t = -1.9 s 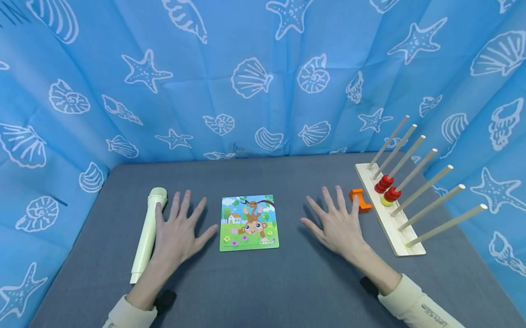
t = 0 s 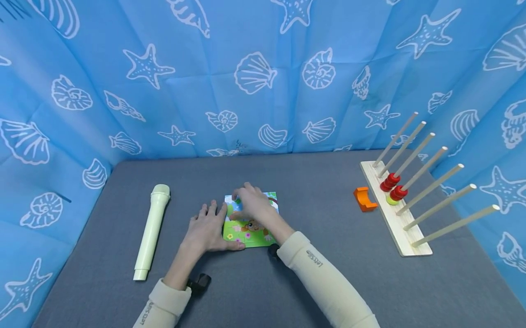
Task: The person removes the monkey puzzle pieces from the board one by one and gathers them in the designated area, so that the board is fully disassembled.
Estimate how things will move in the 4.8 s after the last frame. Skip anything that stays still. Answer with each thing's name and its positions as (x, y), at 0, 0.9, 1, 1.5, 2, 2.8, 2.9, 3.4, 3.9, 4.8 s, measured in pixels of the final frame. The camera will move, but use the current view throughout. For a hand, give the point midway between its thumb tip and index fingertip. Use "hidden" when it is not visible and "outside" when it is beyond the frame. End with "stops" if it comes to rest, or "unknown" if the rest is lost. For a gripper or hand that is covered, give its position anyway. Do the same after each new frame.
corner puzzle piece with sky and leaves: (235, 203) (235, 203) (234, 203) (235, 204) (235, 204) (237, 204) (237, 204) (239, 203) (243, 200) (286, 191)
right hand: (235, 209) (236, 209) (236, 209) (236, 209) (234, 208) (239, 206) (239, 206) (239, 205) (247, 199) (289, 191)

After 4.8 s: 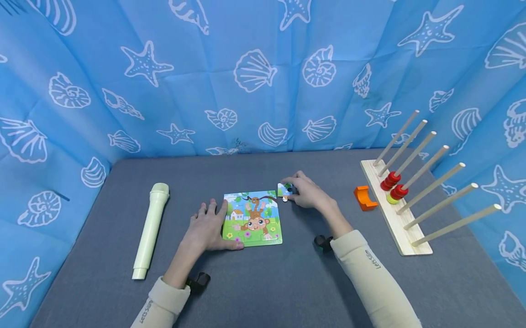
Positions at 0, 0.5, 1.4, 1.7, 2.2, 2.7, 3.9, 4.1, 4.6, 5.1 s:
right hand: (289, 190) (290, 189) (284, 186) (273, 188) (252, 196) (242, 203) (245, 209) (245, 206) (248, 205) (253, 204)

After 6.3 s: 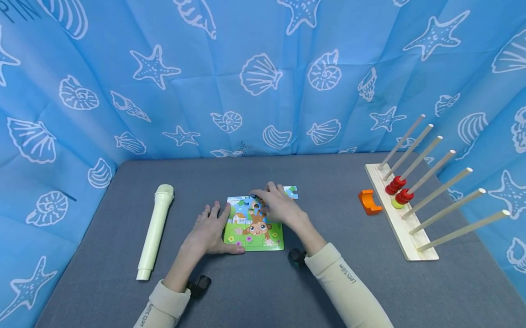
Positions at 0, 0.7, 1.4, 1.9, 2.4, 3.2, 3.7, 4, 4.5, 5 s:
puzzle piece with monkey tail: (256, 204) (292, 193) (307, 192) stops
right hand: (259, 202) (297, 191) (313, 191) (309, 192) (310, 192) (292, 192) (272, 203) (267, 213) stops

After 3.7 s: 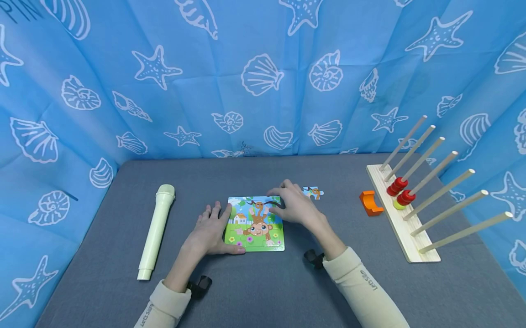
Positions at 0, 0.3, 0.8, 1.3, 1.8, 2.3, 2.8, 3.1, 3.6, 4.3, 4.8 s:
corner puzzle piece with branch: (271, 205) (271, 205) (271, 205) (270, 209) (269, 207) (269, 206) (268, 207) (268, 207) (269, 206) (291, 198) (321, 193)
right hand: (273, 203) (268, 213) (268, 216) (267, 216) (267, 210) (266, 210) (273, 207) (273, 206) (271, 205) (296, 196) (324, 190)

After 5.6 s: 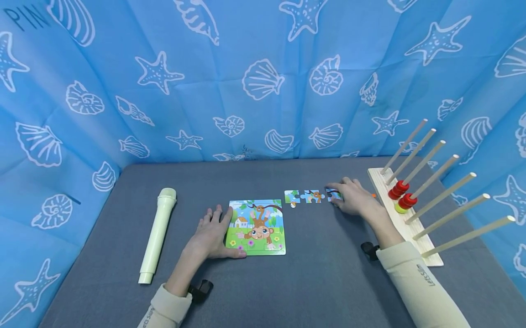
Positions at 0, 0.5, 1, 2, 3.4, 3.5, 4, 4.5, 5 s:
right hand: (335, 193) (333, 194) (321, 191) (265, 209) (240, 229) (240, 228) (240, 227) (240, 227) (245, 223)

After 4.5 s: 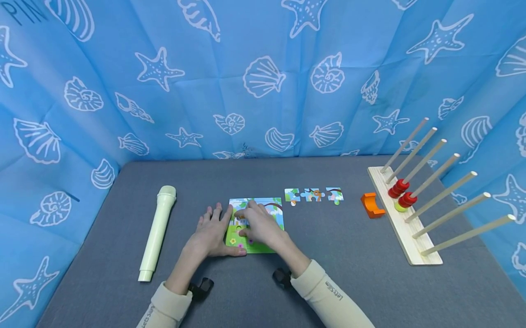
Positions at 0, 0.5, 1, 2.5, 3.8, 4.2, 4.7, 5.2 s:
puzzle piece with house: (242, 223) (243, 221) (262, 215) (295, 214) stops
right hand: (240, 225) (245, 221) (267, 215) (302, 215) (294, 217) (278, 220) (263, 227) (255, 228)

